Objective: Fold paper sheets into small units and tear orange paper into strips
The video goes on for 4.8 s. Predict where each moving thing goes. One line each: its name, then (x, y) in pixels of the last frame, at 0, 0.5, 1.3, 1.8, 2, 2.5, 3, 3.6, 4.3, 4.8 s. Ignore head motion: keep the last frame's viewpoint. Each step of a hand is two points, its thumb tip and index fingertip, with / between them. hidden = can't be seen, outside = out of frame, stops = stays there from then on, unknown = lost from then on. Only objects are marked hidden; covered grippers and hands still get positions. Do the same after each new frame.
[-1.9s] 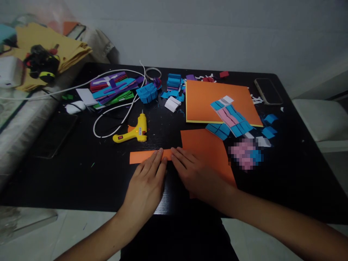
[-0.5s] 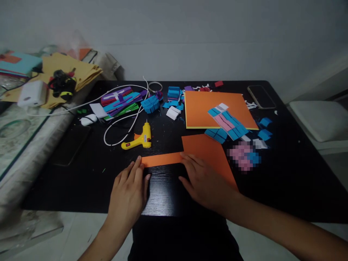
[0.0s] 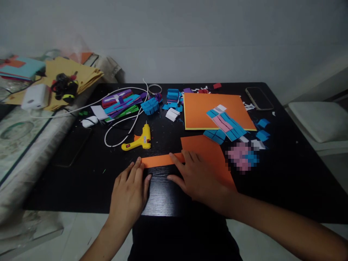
folded orange paper strip: (162, 160) (162, 161) (163, 160) (166, 160) (173, 159) (187, 155) (191, 159) (192, 155) (190, 141) (192, 145)
left hand: (149, 176)/(145, 164) (149, 170)/(143, 163) (153, 173)/(150, 159) (164, 165)/(165, 154) (173, 162)/(173, 160) (196, 144)/(187, 145) (194, 158)/(194, 154) (194, 162)/(187, 129) (183, 141)/(178, 140) (186, 148)/(179, 135)
right hand: (169, 176)/(171, 153) (184, 168)/(188, 151) (186, 162)/(188, 152) (189, 159)/(188, 154) (189, 158)/(193, 158) (195, 150)/(191, 144) (192, 152)/(191, 144) (199, 143)/(199, 132) (200, 149)/(196, 138) (199, 147)/(203, 135)

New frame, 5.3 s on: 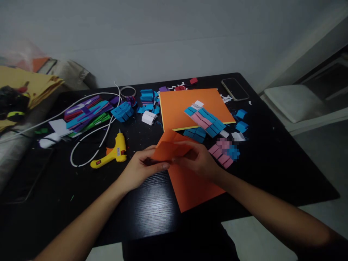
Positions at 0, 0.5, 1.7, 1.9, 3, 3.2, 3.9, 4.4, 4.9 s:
folded orange paper strip: (170, 147) (168, 150) (166, 160) (166, 160) (169, 155) (169, 155) (167, 153) (169, 152) (163, 153)
left hand: (170, 165)/(172, 158) (169, 160)/(171, 163) (163, 157)/(159, 151) (163, 157)/(158, 151) (158, 150)/(155, 144) (157, 147)/(156, 150) (157, 145)/(155, 147) (160, 147)/(156, 151) (152, 142)/(150, 146)
right hand: (171, 160)/(170, 147) (170, 169)/(168, 151) (175, 151)/(175, 153) (176, 152)/(175, 153) (181, 145)/(180, 148) (181, 143)/(181, 146) (181, 143)/(181, 146) (182, 141)/(182, 144) (176, 152)/(179, 155)

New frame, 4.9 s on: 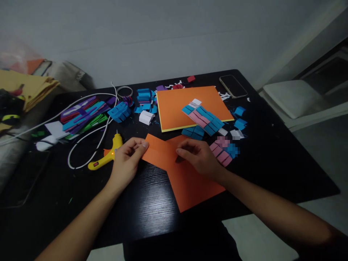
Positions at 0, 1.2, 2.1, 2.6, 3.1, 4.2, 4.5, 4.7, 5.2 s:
folded orange paper strip: (160, 153) (163, 161) (160, 157) (160, 156) (161, 155) (166, 178) (166, 175) (167, 181) (172, 190)
left hand: (150, 142)/(148, 146) (158, 159)/(157, 151) (152, 148)/(147, 151) (153, 148)/(146, 152) (151, 145)/(144, 152) (158, 166)/(154, 172) (158, 164)/(154, 170) (161, 166)/(157, 171) (156, 167)/(156, 171)
right hand: (173, 152)/(177, 154) (174, 156)/(175, 151) (174, 150)/(179, 143) (174, 149)/(177, 145) (175, 146)/(177, 148) (171, 154)/(174, 157) (171, 154)/(173, 157) (170, 160)/(172, 162) (170, 170)/(172, 171)

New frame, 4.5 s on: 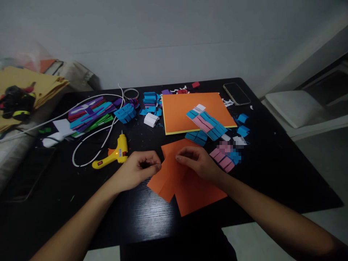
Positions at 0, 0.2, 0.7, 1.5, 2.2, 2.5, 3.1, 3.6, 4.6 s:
folded orange paper strip: (169, 178) (170, 184) (174, 193) (169, 189) (172, 192) (167, 192) (165, 195) (160, 181) (162, 184)
left hand: (162, 166)/(157, 172) (165, 169)/(160, 173) (160, 169)/(159, 173) (165, 169)/(161, 175) (159, 171)/(157, 175) (163, 173)/(160, 178) (164, 175)/(165, 177) (160, 160)/(157, 164) (164, 176)/(164, 180)
right hand: (175, 157)/(177, 160) (173, 163)/(176, 165) (173, 173)/(175, 174) (170, 173)/(173, 173) (170, 175)/(173, 175) (169, 174)/(171, 173) (172, 176)/(174, 175) (178, 159)/(182, 160) (175, 182)/(169, 177)

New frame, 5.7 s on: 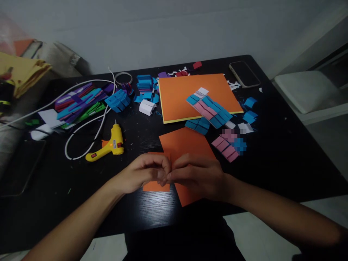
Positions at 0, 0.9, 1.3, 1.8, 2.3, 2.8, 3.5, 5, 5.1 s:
left hand: (165, 177)/(165, 181) (167, 166)/(162, 174) (168, 158)/(165, 166) (170, 159)/(169, 165) (170, 158)/(169, 163) (173, 162)/(177, 156) (136, 154)/(135, 161) (156, 142)/(147, 143) (158, 143)/(155, 140)
right hand: (174, 182)/(166, 184) (171, 177)/(171, 173) (170, 168)/(173, 167) (175, 162)/(171, 163) (174, 162)/(170, 162) (178, 155)/(179, 163) (174, 153)/(169, 151) (170, 160)/(164, 153) (172, 155)/(167, 148)

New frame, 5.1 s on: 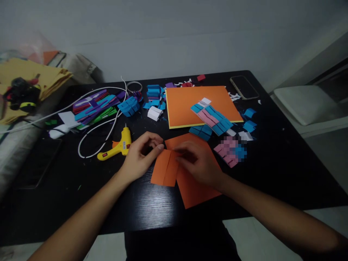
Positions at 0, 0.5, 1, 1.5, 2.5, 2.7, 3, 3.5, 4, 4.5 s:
folded orange paper strip: (165, 168) (172, 165) (174, 164) (173, 165) (172, 171) stops
left hand: (166, 146)/(163, 143) (169, 149)/(165, 150) (169, 148)/(165, 149) (166, 144)/(165, 145) (170, 149)/(168, 149) (170, 148)/(168, 149) (170, 148)/(168, 149) (169, 149)/(168, 148) (169, 149)/(169, 148) (170, 150)/(169, 151)
right hand: (177, 157)/(173, 151) (179, 150)/(178, 145) (179, 150)/(175, 144) (178, 151)/(177, 147) (175, 152)/(176, 151) (181, 144)/(177, 151) (177, 149)/(178, 151) (178, 152)/(176, 147) (177, 160)/(173, 149) (175, 162)/(172, 151)

